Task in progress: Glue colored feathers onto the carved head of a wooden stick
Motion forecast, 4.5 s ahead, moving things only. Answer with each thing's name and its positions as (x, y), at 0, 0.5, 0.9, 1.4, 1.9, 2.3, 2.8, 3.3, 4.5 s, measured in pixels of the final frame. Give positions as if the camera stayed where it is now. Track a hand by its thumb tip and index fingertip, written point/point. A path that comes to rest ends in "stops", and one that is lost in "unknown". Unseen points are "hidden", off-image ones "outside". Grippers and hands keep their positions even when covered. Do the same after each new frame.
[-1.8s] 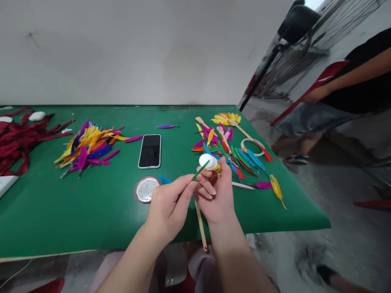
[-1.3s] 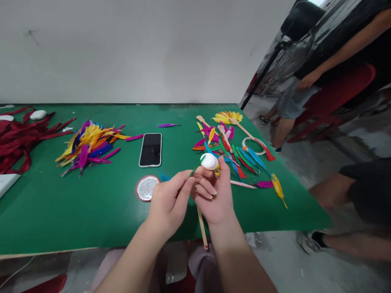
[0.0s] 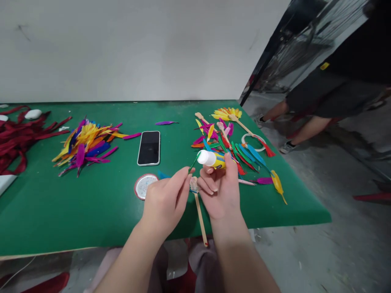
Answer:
left hand: (188, 178)/(191, 170) (189, 179)/(190, 167) (188, 178)/(189, 165) (185, 176)/(186, 164) (187, 176)/(189, 166) (190, 181)/(193, 168) (184, 174)/(191, 166) (186, 176)/(192, 166) (184, 175)/(189, 171)
right hand: (229, 148)/(214, 160) (226, 149)/(213, 162) (228, 149)/(212, 163) (225, 148)/(211, 163) (225, 148)/(209, 163) (227, 148)/(211, 162) (224, 150)/(211, 168) (227, 148)/(211, 167) (224, 149)/(208, 162)

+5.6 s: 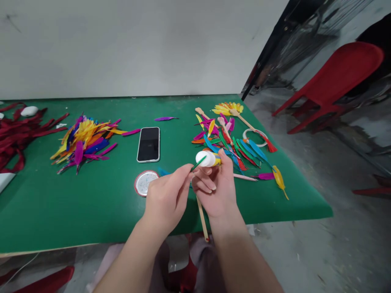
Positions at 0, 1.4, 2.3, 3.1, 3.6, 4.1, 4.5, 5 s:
right hand: (223, 145)/(211, 163) (222, 145)/(212, 164) (214, 149)/(212, 166) (215, 150)/(213, 167) (218, 147)/(213, 167) (221, 146)/(213, 168) (219, 147)/(215, 168) (217, 147)/(215, 168)

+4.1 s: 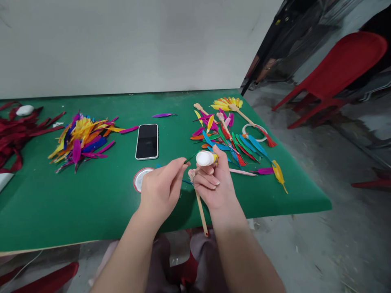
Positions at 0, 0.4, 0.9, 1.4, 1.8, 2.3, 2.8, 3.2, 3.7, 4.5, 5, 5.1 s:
green feather: (188, 160) (195, 162) (197, 164) (189, 160) (191, 160) (192, 162) (186, 160) (179, 160) (165, 153) (198, 168) (199, 171) (203, 173)
yellow glue stick: (209, 159) (210, 159) (210, 159) (210, 158) (210, 158) (208, 158) (206, 159) (207, 158) (213, 155) (216, 162) stops
left hand: (185, 169)/(189, 165) (189, 170)/(192, 165) (189, 171)/(192, 167) (186, 169)/(190, 164) (185, 169)/(190, 163) (184, 172)/(188, 166) (181, 170)/(185, 165) (176, 167)/(180, 164) (163, 161)/(171, 161) (192, 175)/(198, 174) (195, 178)/(201, 174) (196, 179)/(202, 174)
right hand: (219, 141)/(212, 163) (217, 142)/(213, 163) (216, 142)/(213, 163) (217, 142)/(213, 163) (217, 142)/(213, 163) (217, 143)/(210, 162) (214, 144)/(209, 163) (215, 143)/(210, 162) (219, 150)/(214, 160) (224, 141)/(214, 160) stops

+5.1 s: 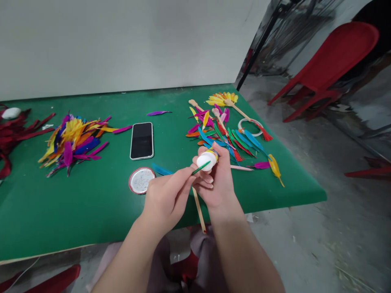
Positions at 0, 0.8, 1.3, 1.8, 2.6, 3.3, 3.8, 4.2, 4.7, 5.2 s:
green feather: (197, 170) (187, 163) (191, 164) (191, 164) (189, 162) (189, 162) (191, 163) (192, 165) (190, 162) (190, 162)
left hand: (191, 177)/(197, 172) (183, 170)/(188, 166) (189, 172)/(195, 166) (189, 172)/(194, 166) (186, 172)/(188, 165) stops
right hand: (216, 136)/(206, 155) (206, 141)/(204, 158) (207, 141)/(203, 156) (209, 141)/(203, 155) (210, 139)/(204, 157) (214, 137)/(205, 158) stops

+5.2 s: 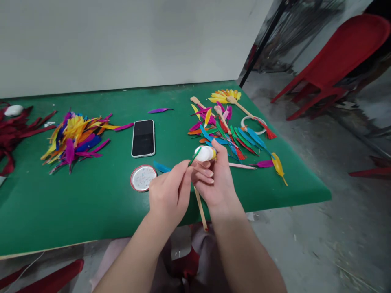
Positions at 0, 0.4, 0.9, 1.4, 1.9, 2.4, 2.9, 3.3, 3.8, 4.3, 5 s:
green feather: (192, 160) (194, 161) (205, 167) (190, 163) (174, 155) (180, 162) (175, 165) (178, 178) (164, 182) (155, 170) (173, 180)
yellow glue stick: (208, 153) (208, 153) (207, 153) (211, 151) (261, 143) (252, 170) (237, 171) stops
carved wooden stick with blue feather: (199, 199) (199, 199) (199, 199) (199, 199) (199, 199) (199, 199) (199, 199) (199, 199) (192, 202) (190, 191) (193, 187)
left hand: (189, 169)/(191, 163) (192, 169)/(194, 164) (198, 176)/(204, 168) (185, 168)/(199, 176) (167, 157)/(179, 158) (175, 167)/(181, 159) (171, 167)/(177, 161) (175, 181)/(178, 182) (161, 183)/(165, 182) (154, 169)/(159, 169) (168, 178)/(167, 181)
right hand: (216, 135)/(208, 159) (218, 135)/(209, 160) (216, 135)/(208, 159) (222, 134)/(214, 161) (295, 140)/(258, 128) (240, 167)/(244, 158) (225, 171)/(231, 160) (231, 177)/(250, 161) (192, 196)/(192, 192) (200, 192)/(195, 189) (198, 188)/(193, 176)

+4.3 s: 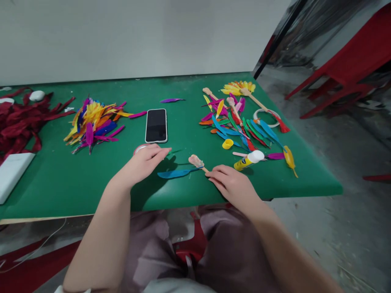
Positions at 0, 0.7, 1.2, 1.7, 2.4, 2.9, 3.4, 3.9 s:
green feather: (170, 154) (185, 165) (184, 167) (185, 168) (185, 168) (177, 170) stops
left hand: (170, 152)/(173, 154) (181, 163)/(180, 166) (181, 164)/(179, 168) (183, 165)/(180, 170) (180, 166)/(180, 168) (175, 164)/(176, 162) (175, 165)/(178, 164) (174, 165)/(178, 166)
right hand: (211, 178)/(206, 176) (209, 174)/(205, 163) (208, 173)/(201, 165) (208, 173)/(198, 168) stops

